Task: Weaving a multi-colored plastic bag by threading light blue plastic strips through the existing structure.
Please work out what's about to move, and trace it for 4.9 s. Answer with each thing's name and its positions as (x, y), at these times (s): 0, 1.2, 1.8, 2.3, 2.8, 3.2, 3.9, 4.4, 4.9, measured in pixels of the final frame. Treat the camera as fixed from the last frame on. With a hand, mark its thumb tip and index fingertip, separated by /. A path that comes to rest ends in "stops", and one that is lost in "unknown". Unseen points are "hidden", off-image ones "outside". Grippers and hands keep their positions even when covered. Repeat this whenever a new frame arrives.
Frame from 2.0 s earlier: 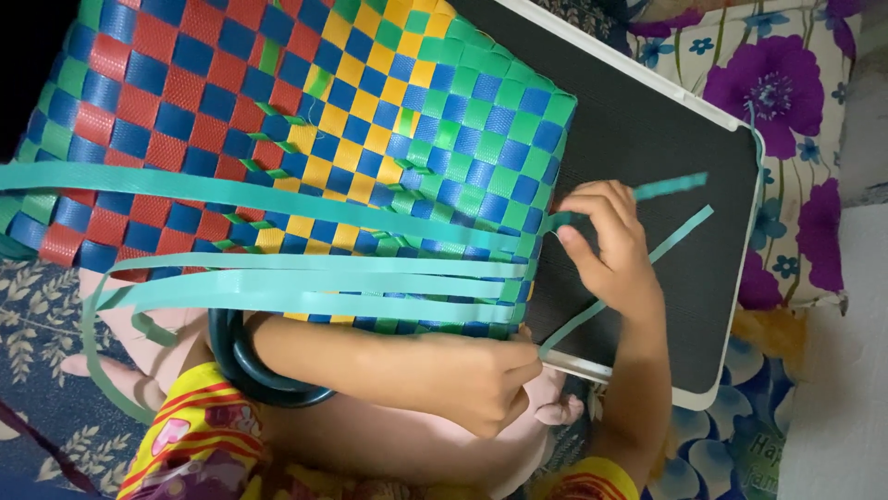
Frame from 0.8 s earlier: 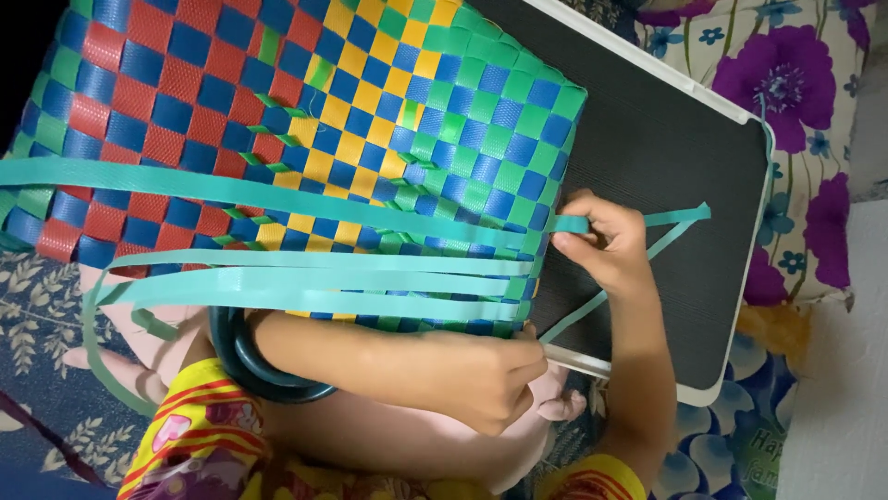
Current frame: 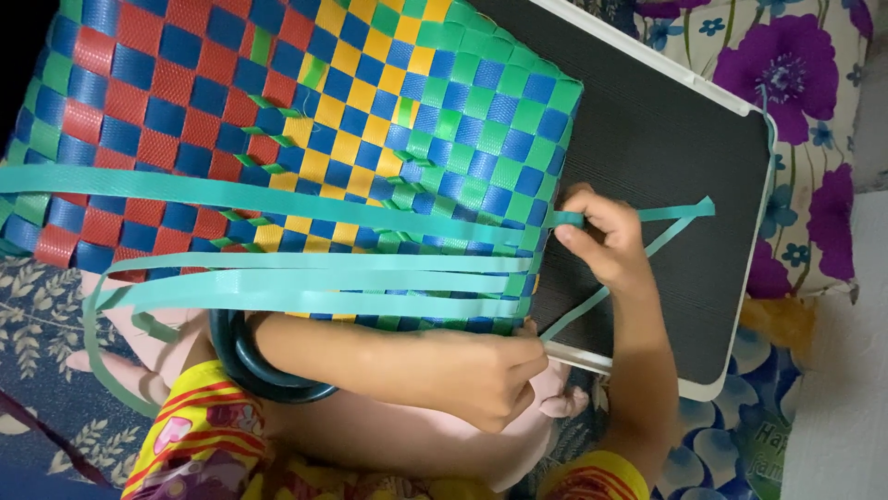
teal plastic strip: (627, 215) (628, 229) (619, 269) (631, 274) (638, 258) (634, 241) (624, 241) (621, 244) (589, 247)
left hand: (508, 364)/(513, 364) (510, 359)/(518, 359) (502, 356)/(513, 358) (506, 358)/(515, 352) (498, 379)/(508, 371) (502, 390)/(522, 379) (495, 365)/(503, 366) stops
right hand: (555, 233)/(562, 232) (561, 209)/(562, 222) (563, 223)/(561, 246) (563, 227)/(569, 255) (563, 216)/(581, 265) (560, 225)/(574, 258) (552, 220)/(567, 242) (572, 222)/(585, 246) (567, 229)/(581, 251)

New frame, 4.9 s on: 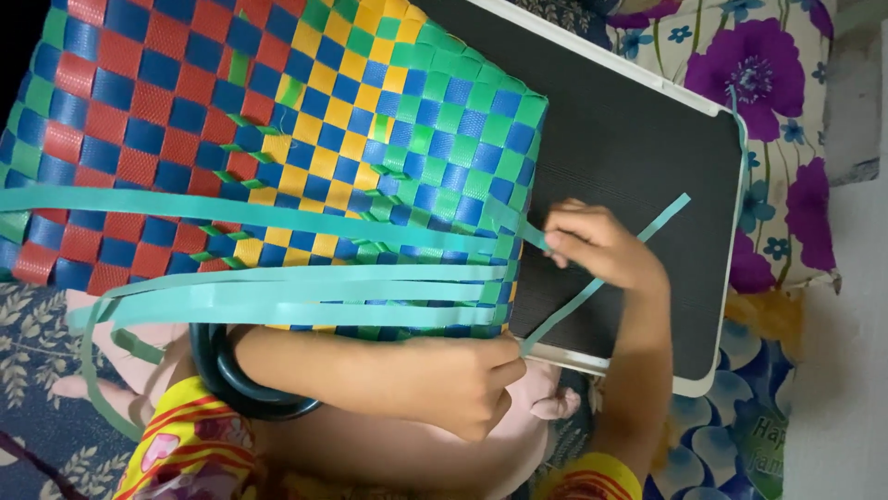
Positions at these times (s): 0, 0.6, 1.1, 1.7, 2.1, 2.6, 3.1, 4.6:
teal plastic strip: (566, 254) (564, 222) (541, 229) (521, 222) (496, 212) (504, 214) (480, 230) (402, 196)
left hand: (484, 379)/(490, 372) (487, 374)/(492, 366) (480, 372)/(486, 371) (482, 376)/(487, 374) (480, 383)/(482, 379) (479, 377)/(481, 378) (474, 379)/(479, 381) (478, 386)/(479, 387)
right hand: (544, 237)/(559, 258) (541, 215)/(544, 231) (558, 234)/(560, 253) (526, 217)/(525, 227) (530, 236)/(539, 251) (583, 234)/(579, 240) (542, 207)/(532, 201) (558, 239)/(565, 250)

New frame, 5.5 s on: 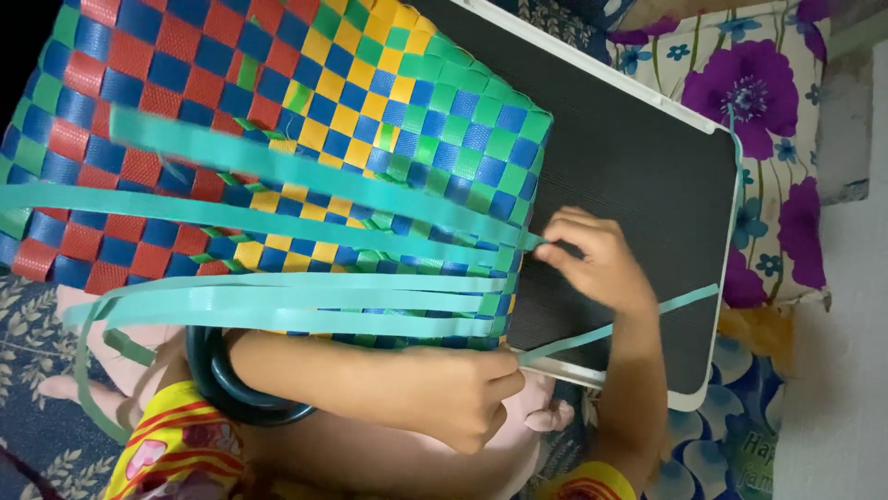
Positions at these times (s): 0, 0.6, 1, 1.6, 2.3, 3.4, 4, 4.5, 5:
teal plastic strip: (347, 185) (344, 170) (357, 131) (309, 177) (312, 175) (309, 172) (311, 174) (303, 203) (304, 204)
right hand: (532, 253)/(544, 254) (544, 259)/(549, 269) (525, 260)/(534, 266) (526, 244)/(530, 254) (526, 245)/(525, 250) (545, 217)/(526, 230) (544, 221)/(531, 229) (547, 218)/(530, 221) (554, 215)/(532, 224)

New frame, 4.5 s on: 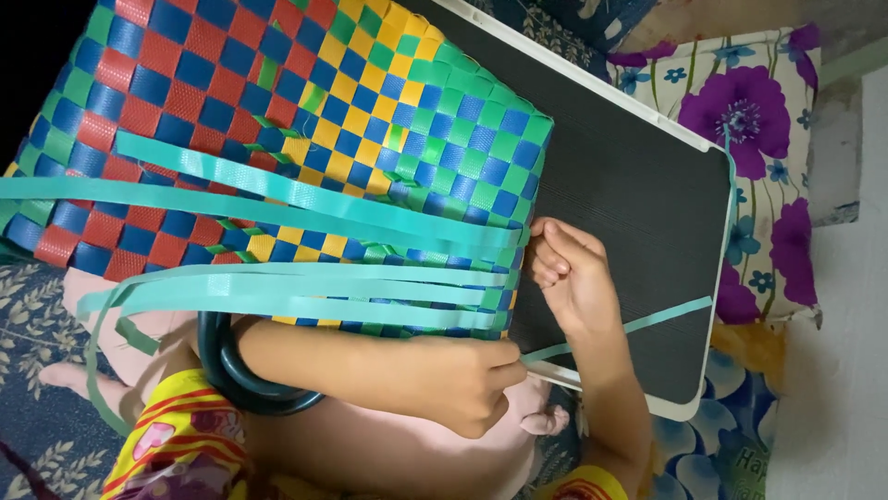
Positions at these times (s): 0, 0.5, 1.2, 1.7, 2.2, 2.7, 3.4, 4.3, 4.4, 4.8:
multicolored woven plastic bag: (293, 160) (295, 161) (295, 163) (297, 165) (308, 163) (300, 166) (298, 172) (282, 176) (285, 177) (290, 176)
light blue plastic strip: (617, 332) (617, 332) (617, 332) (617, 332) (617, 332) (638, 322) (638, 309) (617, 213) (619, 232) (615, 235)
left hand: (484, 387)/(488, 384) (487, 383)/(486, 382) (481, 388)/(485, 387) (483, 385)/(487, 385) (498, 379)/(497, 376) (513, 364)/(500, 373) (502, 377)/(506, 372) (486, 358)/(511, 344) (498, 365)/(514, 348) (508, 357)/(520, 354)
right hand: (553, 226)/(536, 229) (559, 224)/(538, 232) (555, 237)/(533, 247) (554, 234)/(535, 242) (629, 285)/(608, 273) (532, 347)/(533, 343) (640, 310)/(627, 281) (540, 200)/(539, 200) (539, 203)/(539, 203) (538, 204)/(548, 189)

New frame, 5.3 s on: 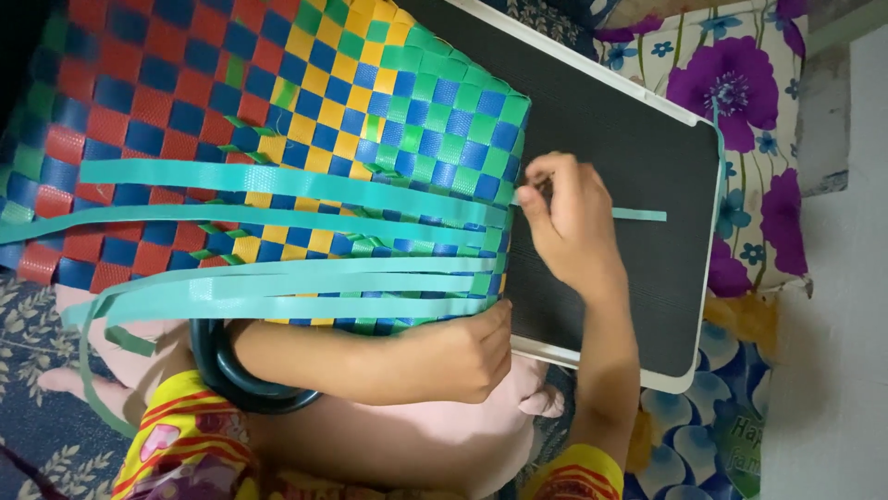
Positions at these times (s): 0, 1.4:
light blue plastic strip: (594, 211) (565, 215)
right hand: (521, 180)/(529, 179) (532, 202)/(522, 202)

